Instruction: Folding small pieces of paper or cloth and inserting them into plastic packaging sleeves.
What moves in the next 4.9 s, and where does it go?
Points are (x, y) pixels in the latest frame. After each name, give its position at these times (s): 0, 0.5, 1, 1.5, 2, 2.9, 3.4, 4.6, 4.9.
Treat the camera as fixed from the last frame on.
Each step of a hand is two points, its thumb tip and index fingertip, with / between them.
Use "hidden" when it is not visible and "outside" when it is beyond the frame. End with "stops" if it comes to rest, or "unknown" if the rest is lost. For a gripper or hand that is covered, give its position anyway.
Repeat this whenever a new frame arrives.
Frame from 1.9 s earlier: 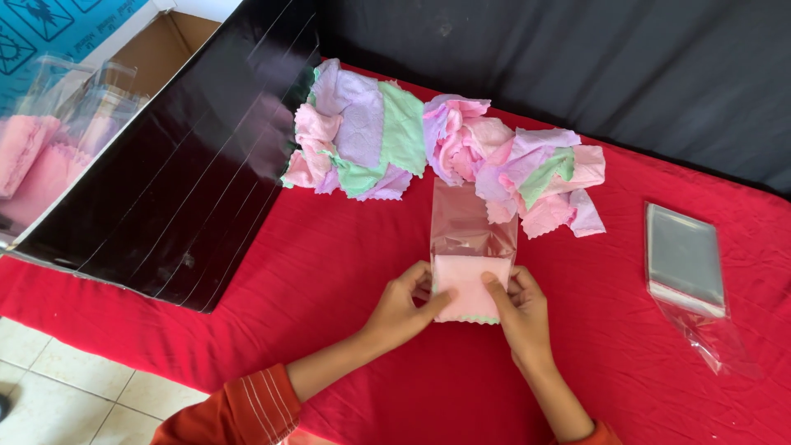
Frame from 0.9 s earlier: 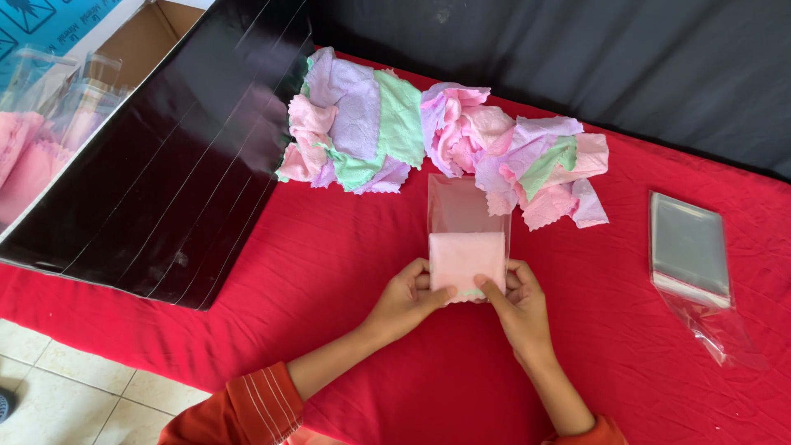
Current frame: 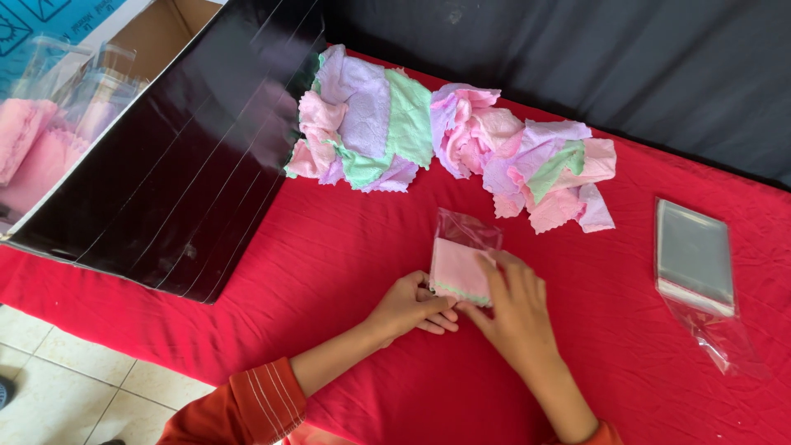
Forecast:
folded pink and green cloths: (462, 272) (470, 250) (474, 256) (473, 256) (476, 252) (464, 294) (467, 296) (495, 285) (489, 291)
clear plastic sleeve: (463, 262) (468, 267) (470, 275) (469, 275) (472, 274) (463, 323) (465, 325) (508, 310) (495, 316)
left hand: (453, 301)/(446, 292) (455, 317)/(451, 302) (460, 321)/(453, 312) (457, 316)/(453, 315) (452, 313)/(450, 311) (465, 305)/(472, 262) (464, 311)/(472, 264) (452, 269)/(456, 228) (479, 297)/(486, 253)
right hand: (462, 304)/(480, 256) (468, 275)/(475, 251) (497, 274)/(484, 275) (485, 277)/(472, 269) (487, 282)/(473, 261) (470, 298)/(485, 259) (468, 300)/(484, 260) (477, 312)/(481, 285) (488, 276)/(485, 247)

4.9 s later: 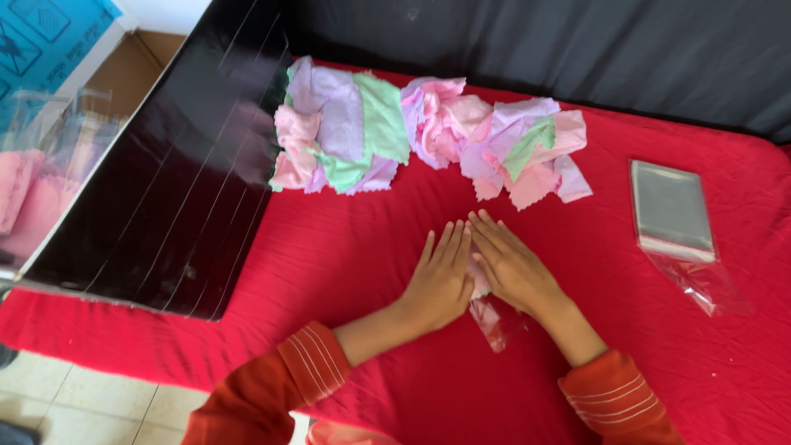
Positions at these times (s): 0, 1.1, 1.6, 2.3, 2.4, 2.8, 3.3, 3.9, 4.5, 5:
folded pink and green cloths: (477, 268) (485, 262) (468, 248) (434, 203) (347, 124) outside outside outside (39, 149) (65, 157)
clear plastic sleeve: (486, 290) (487, 285) (475, 266) (438, 223) (362, 157) outside outside outside (21, 164) (58, 168)
left hand: (469, 275)/(469, 232) (477, 270)/(467, 227) (456, 253)/(452, 228) (409, 224)/(400, 208) (317, 183)/(299, 150) outside outside outside (1, 148)/(11, 146) (60, 187)/(35, 186)
right hand: (474, 254)/(468, 227) (498, 230)/(485, 205) (491, 252)/(497, 243) (514, 263)/(514, 234) (526, 267)/(516, 241) (546, 276)/(529, 265) (542, 281)/(523, 270) (545, 281)/(521, 273) (543, 280)/(519, 274) (539, 281)/(513, 278)

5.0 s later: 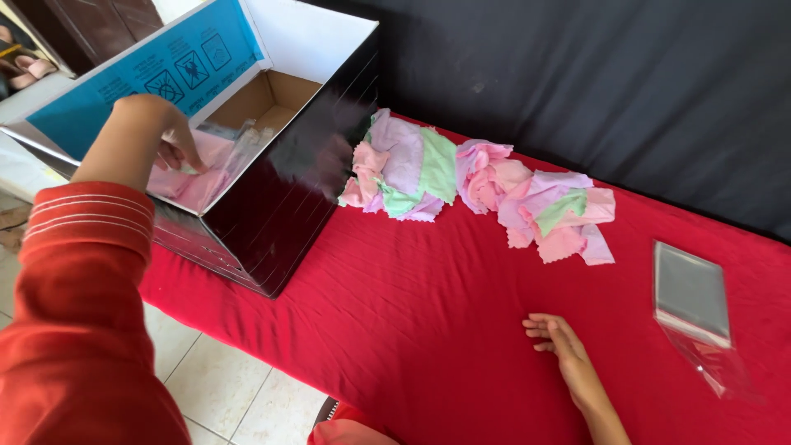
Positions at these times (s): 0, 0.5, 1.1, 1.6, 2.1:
right hand: (552, 321)/(529, 318) (553, 319)/(537, 314) (544, 330)/(531, 325) (517, 332)/(518, 302) (516, 333)/(517, 302)

